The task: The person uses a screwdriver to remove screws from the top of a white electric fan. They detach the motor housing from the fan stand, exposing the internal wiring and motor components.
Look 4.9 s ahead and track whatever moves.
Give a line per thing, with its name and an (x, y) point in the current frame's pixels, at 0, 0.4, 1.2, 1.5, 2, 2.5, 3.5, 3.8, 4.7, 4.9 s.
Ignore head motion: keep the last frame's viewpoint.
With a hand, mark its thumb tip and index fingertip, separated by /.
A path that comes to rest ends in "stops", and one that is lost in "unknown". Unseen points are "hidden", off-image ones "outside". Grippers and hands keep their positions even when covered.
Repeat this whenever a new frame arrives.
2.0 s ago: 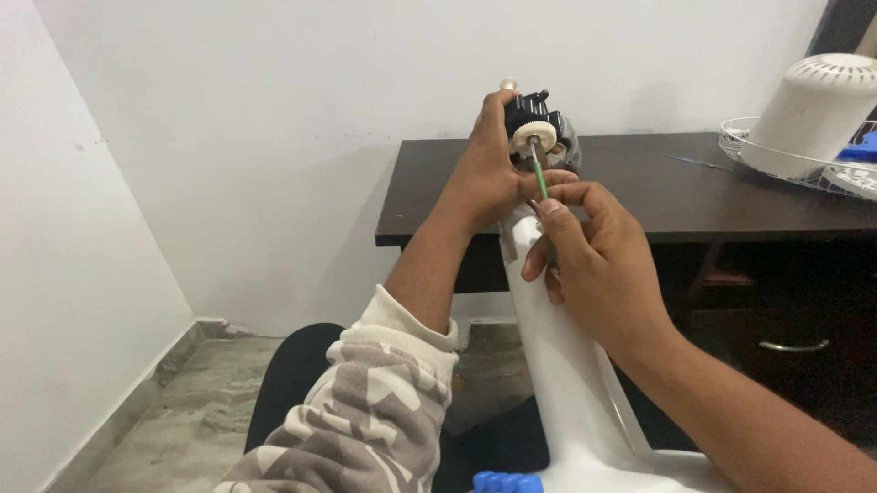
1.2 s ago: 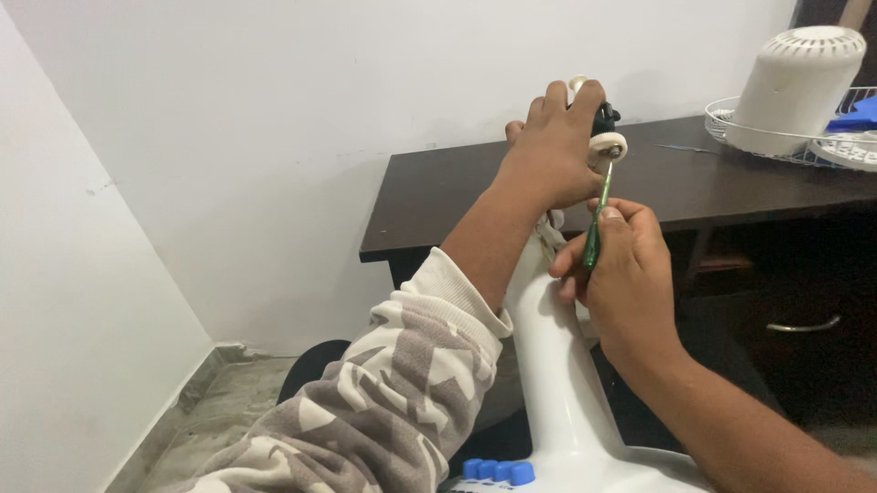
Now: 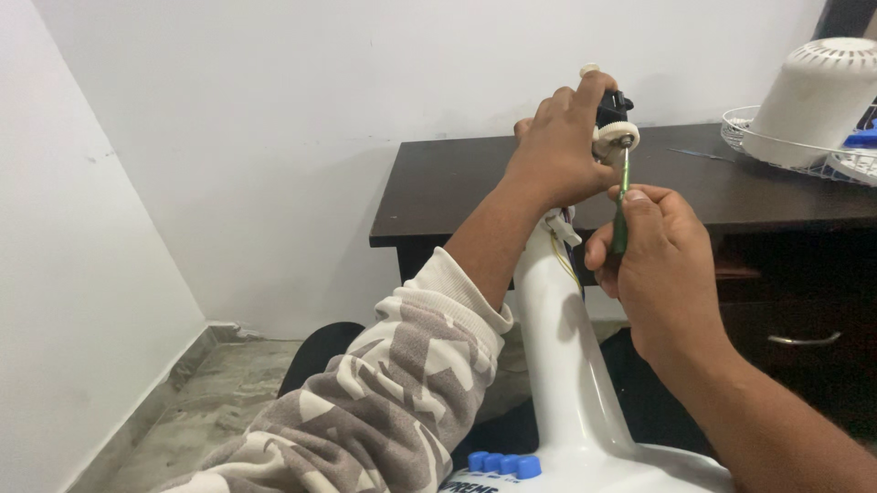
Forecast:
white table fan with exposed motor: (565, 342) (561, 342) (560, 336) (554, 343) (549, 342) (541, 343) (524, 341) (522, 336) (508, 341) (508, 338)
green-handled screwdriver: (622, 203) (635, 190) (615, 162) (601, 170) (594, 169) (593, 192) (573, 224) (562, 222) (551, 201) (547, 203)
left hand: (613, 172)/(612, 87) (619, 178)/(608, 85) (599, 162)/(577, 76) (582, 153)/(555, 73) (567, 154)/(547, 87) (563, 165)/(550, 94) (527, 188)/(538, 147) (532, 181)/(535, 140) (536, 179)/(522, 115) (534, 178)/(518, 112)
right hand: (634, 192)/(612, 197) (648, 174)/(619, 181) (613, 175)/(616, 183) (596, 187)/(612, 189) (604, 158)/(586, 173) (582, 191)/(588, 193) (562, 222)/(572, 216) (565, 228)/(567, 226) (564, 208)/(536, 216) (560, 208)/(532, 214)

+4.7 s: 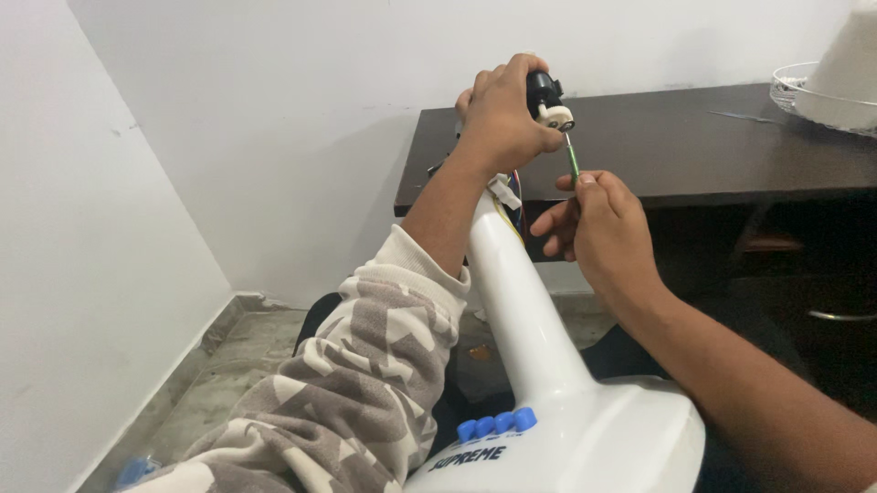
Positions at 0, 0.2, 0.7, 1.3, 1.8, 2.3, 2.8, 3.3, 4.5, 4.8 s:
white table fan with exposed motor: (525, 318) (525, 315) (524, 315) (533, 313) (537, 309) (539, 314) (538, 318) (542, 317) (546, 313) (540, 316)
green-handled screwdriver: (574, 171) (570, 173) (569, 180) (579, 161) (565, 151) (579, 168) (585, 177) (590, 177) (591, 169) (580, 173)
left hand: (559, 147)/(546, 76) (556, 145)/(542, 72) (554, 148)/(539, 75) (552, 146)/(544, 77) (544, 147)/(533, 80) (552, 144)/(545, 87) (548, 145)/(557, 104) (560, 152)/(560, 89) (568, 145)/(558, 80) (565, 152)/(558, 81)
right hand: (588, 179)/(558, 188) (584, 178)/(553, 185) (579, 179)/(550, 187) (589, 166)/(565, 174) (570, 155)/(557, 176) (593, 161)/(566, 190) (582, 178)/(577, 189) (606, 178)/(583, 185) (607, 172)/(583, 178) (578, 173)/(565, 188)

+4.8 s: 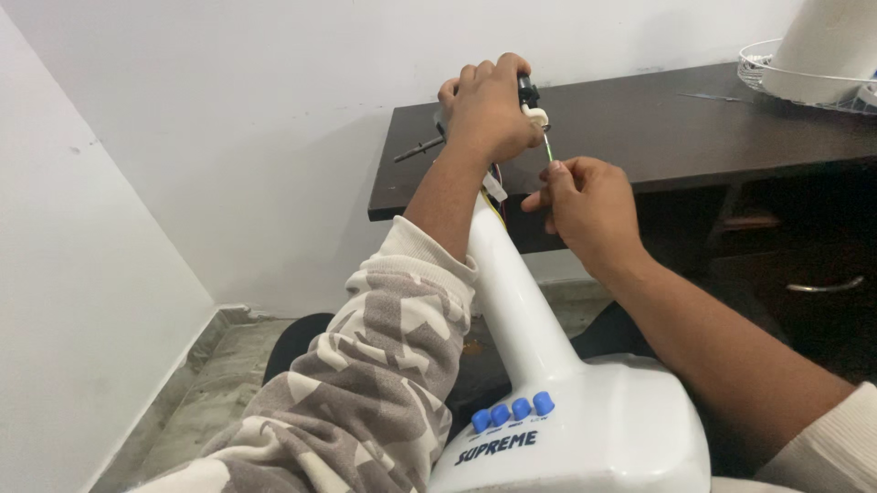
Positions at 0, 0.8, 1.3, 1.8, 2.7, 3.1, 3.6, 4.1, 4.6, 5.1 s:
green-handled screwdriver: (552, 163) (558, 158) (559, 155) (566, 158) (560, 169) (582, 128) (573, 165) (573, 169) (571, 166) (568, 162)
right hand: (550, 163)/(539, 179) (570, 158)/(558, 172) (558, 168)/(560, 166) (581, 161)/(555, 178) (546, 158)/(550, 178) (559, 126)/(583, 142) (584, 160)/(561, 171) (594, 164)/(557, 175) (589, 163)/(558, 174) (565, 161)/(559, 174)

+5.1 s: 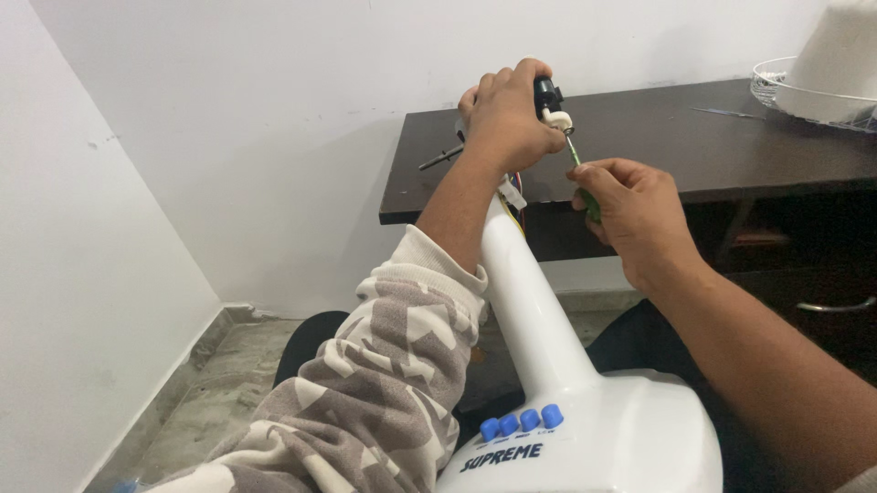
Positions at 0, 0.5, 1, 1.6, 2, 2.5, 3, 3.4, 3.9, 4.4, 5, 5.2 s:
right hand: (578, 173)/(572, 185) (586, 161)/(560, 175) (599, 152)/(562, 172) (583, 164)/(564, 169) (608, 160)/(574, 172) (573, 175)/(562, 184) (603, 172)/(577, 171) (594, 186)/(572, 189) stops

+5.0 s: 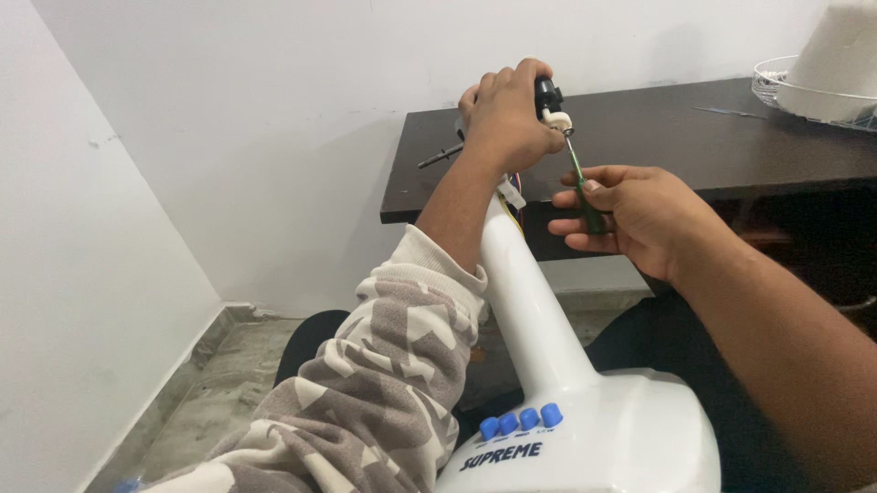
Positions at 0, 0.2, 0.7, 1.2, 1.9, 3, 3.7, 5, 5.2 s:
green-handled screwdriver: (582, 186) (583, 184) (584, 182) (584, 179) (586, 177) (568, 184) (581, 163) (587, 171) (589, 174)
right hand: (595, 180)/(569, 182) (592, 181)/(570, 184) (592, 181)/(573, 186) (590, 182)/(579, 181) (590, 185)/(581, 184) (567, 177)/(543, 188) (574, 161)/(572, 187) (606, 169)/(580, 177) (599, 166)/(583, 175)

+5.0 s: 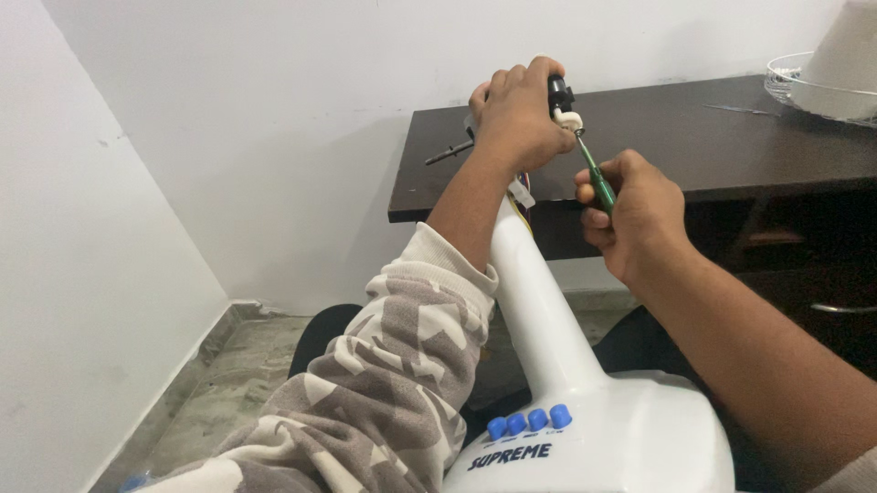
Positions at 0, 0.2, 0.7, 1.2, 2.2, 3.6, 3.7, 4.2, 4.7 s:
green-handled screwdriver: (596, 175) (599, 178) (598, 165) (597, 163) (598, 159) (604, 165) (627, 161) (621, 149) hidden
right hand: (615, 174)/(589, 181) (608, 170)/(592, 179) (604, 162)/(598, 178) (597, 165)/(588, 175) (607, 161)/(601, 174) (608, 168)/(607, 173) (633, 166)/(630, 171) (629, 150)/(620, 143) (578, 128)/(565, 157)

